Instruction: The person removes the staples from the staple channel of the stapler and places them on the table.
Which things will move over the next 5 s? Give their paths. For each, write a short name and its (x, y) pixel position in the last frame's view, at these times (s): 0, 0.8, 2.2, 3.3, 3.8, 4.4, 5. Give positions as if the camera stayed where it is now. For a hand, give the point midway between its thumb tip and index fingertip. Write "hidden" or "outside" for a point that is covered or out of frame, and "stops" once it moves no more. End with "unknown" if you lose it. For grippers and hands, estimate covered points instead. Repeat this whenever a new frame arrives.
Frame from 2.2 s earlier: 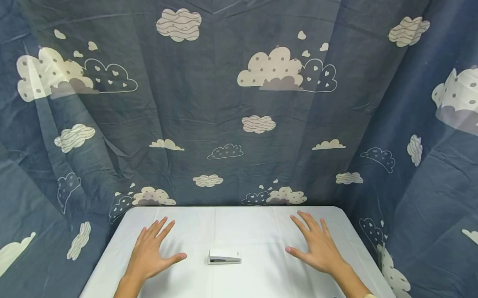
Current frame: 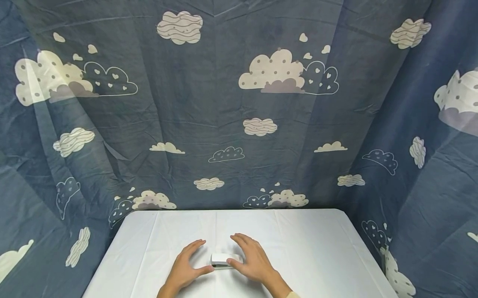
white stapler: (223, 261) (223, 261) (221, 259) (230, 260) (234, 261) (240, 261) (241, 262)
left hand: (216, 251) (222, 256) stops
right hand: (236, 246) (225, 251) (224, 255) (240, 246) (250, 245) (260, 248) (265, 252)

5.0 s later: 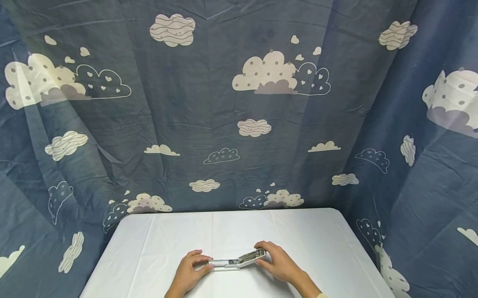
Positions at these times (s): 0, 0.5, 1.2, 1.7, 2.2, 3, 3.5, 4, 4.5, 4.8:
right hand: (261, 252) (264, 257) (255, 252) (240, 253) (235, 261) (235, 263) (233, 262) (231, 257) stops

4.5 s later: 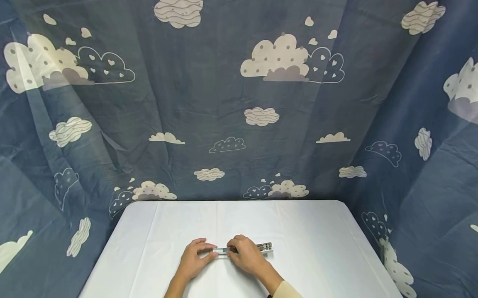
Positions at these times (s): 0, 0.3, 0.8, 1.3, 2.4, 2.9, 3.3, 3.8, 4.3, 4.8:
silver strip of staples: (226, 250) (227, 250) (231, 248) (242, 243) (278, 237) (286, 240) (287, 245) (286, 249) stops
right hand: (234, 248) (234, 247) (238, 245) (248, 241) (284, 237) (292, 239) (293, 244) (293, 247) stops

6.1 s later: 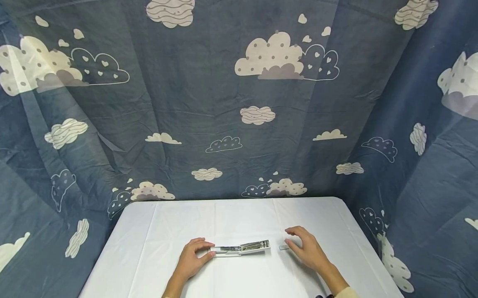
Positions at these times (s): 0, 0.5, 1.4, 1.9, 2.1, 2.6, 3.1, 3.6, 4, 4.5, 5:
white stapler: (240, 250) (240, 250) (237, 251) (237, 249) (237, 248) (248, 246) (248, 246) (250, 246) (248, 248) (248, 248) (253, 247)
right hand: (291, 234) (277, 229) (245, 235) (233, 242) (231, 244) (228, 249) (229, 250) (226, 248) stops

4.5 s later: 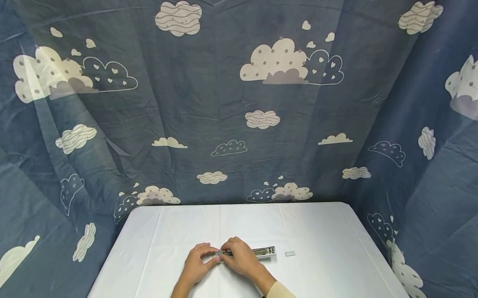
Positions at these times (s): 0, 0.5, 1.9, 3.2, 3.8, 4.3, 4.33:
white stapler: (254, 252) (258, 252) (241, 257) (245, 260) stops
silver strip of staples: (220, 252) (222, 252) (242, 242) (276, 234) (293, 237) (302, 237) (302, 237)
right hand: (227, 251) (230, 250) (250, 240) (283, 233) (300, 235) (308, 235) (309, 235)

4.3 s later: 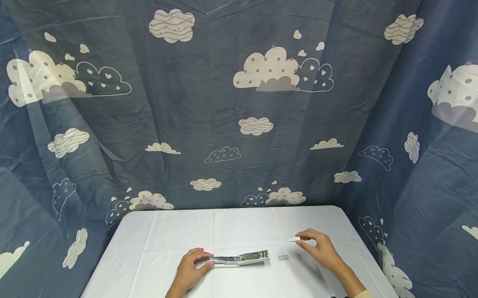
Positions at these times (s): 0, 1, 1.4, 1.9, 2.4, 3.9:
silver strip of staples: (295, 239) (298, 250) (298, 254) (298, 255) stops
right hand: (301, 238) (305, 248) (305, 252) (305, 253) (305, 255) (307, 257)

